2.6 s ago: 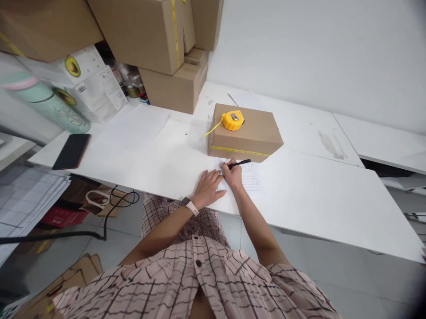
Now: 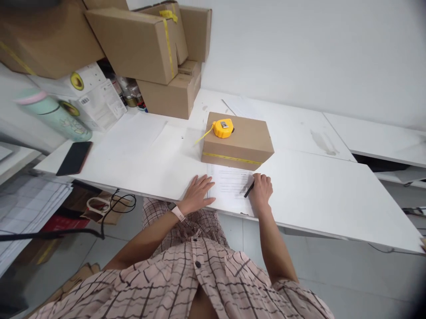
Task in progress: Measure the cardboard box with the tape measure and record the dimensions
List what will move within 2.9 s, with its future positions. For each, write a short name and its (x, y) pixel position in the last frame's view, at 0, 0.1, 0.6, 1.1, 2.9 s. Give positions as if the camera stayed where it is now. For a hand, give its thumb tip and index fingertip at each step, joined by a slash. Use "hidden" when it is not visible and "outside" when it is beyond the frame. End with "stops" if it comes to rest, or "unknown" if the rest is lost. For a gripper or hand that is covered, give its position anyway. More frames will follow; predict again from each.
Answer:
black pen: (250, 189) (245, 187) (242, 182) stops
yellow tape measure: (224, 128) (224, 128) (226, 128) (224, 127) (192, 122)
left hand: (215, 198)/(215, 185) (214, 201)/(214, 186) (230, 137)/(226, 113) (232, 132)/(224, 126) (198, 112)/(196, 120)
right hand: (257, 181)/(253, 178) (255, 181)/(252, 176) (257, 183)/(256, 174) (257, 183)/(253, 177) (267, 131)/(270, 133)

